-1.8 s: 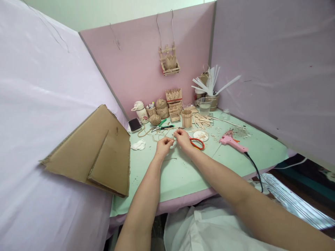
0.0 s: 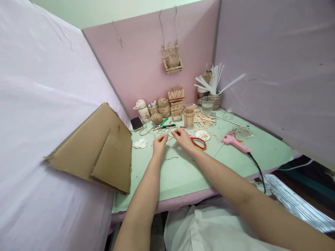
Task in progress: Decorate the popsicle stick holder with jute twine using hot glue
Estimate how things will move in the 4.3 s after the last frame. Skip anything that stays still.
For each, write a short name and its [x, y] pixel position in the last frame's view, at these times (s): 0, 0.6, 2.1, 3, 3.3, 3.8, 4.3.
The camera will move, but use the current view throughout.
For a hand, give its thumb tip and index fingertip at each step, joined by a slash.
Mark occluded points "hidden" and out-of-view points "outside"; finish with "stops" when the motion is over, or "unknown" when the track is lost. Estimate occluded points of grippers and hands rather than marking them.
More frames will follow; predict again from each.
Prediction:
right hand: [171, 132]/[173, 136] [171, 134]/[171, 135] [171, 134]/[170, 136] [171, 136]/[170, 136] [171, 135]/[169, 137] [168, 138]/[168, 141] [170, 135]/[170, 137]

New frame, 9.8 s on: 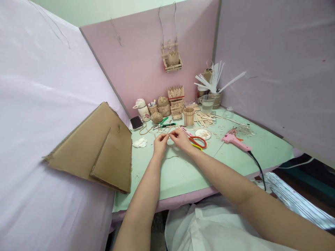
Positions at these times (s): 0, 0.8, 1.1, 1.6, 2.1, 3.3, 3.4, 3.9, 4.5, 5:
jute twine strand: [169, 135] [167, 139] [167, 135] [166, 138] [170, 135] [173, 134] [173, 135] [172, 134] [177, 134] [169, 135]
left hand: [169, 135]/[168, 135] [167, 138]/[165, 139] [168, 134]/[166, 134] [168, 136]/[166, 138] [171, 137]/[171, 137] [173, 137]/[172, 137] [173, 137]/[173, 136] [174, 137]/[174, 137] [178, 140]/[178, 140] [167, 135]/[168, 135]
right hand: [171, 135]/[170, 136] [168, 138]/[167, 140] [168, 135]/[169, 135] [168, 137]/[168, 139] [170, 134]/[170, 136] [175, 125]/[173, 134] [172, 127]/[172, 137] [171, 133]/[172, 135] [177, 125]/[177, 129] [171, 134]/[171, 135]

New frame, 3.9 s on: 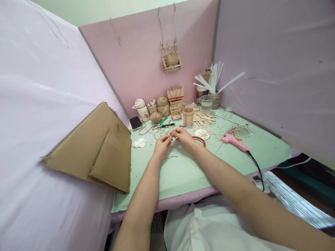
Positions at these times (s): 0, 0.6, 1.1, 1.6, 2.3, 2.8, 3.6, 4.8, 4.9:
left hand: [173, 137]/[174, 137] [178, 140]/[178, 140] [167, 135]/[168, 135] [167, 136]/[169, 134] [171, 137]/[172, 136] [170, 136]/[171, 138] [168, 135]/[167, 136] stops
right hand: [171, 133]/[171, 135] [177, 126]/[177, 130] [171, 134]/[171, 135] [170, 136]/[168, 136] [171, 131]/[171, 134] [170, 133]/[170, 136] [169, 134]/[169, 137] stops

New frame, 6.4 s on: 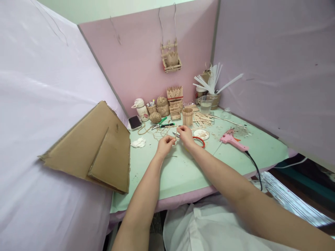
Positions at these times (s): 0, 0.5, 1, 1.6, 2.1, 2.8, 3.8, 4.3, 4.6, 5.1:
jute twine strand: [176, 135] [174, 134] [170, 135] [171, 133] [169, 134] [170, 134] [168, 135] [170, 134] stops
left hand: [177, 139]/[175, 142] [173, 135]/[174, 137] [171, 135]/[171, 137] [169, 134]/[169, 134] [168, 135]/[169, 134] [169, 134]/[170, 136] [169, 135]/[169, 139] [170, 135]/[170, 135] stops
right hand: [177, 127]/[179, 130] [174, 126]/[175, 130] [170, 131]/[170, 136] [174, 131]/[174, 131] [171, 132]/[171, 135] [171, 131]/[172, 134] [170, 135]/[168, 136] [171, 133]/[171, 135] [169, 136]/[168, 134] [171, 133]/[171, 135]

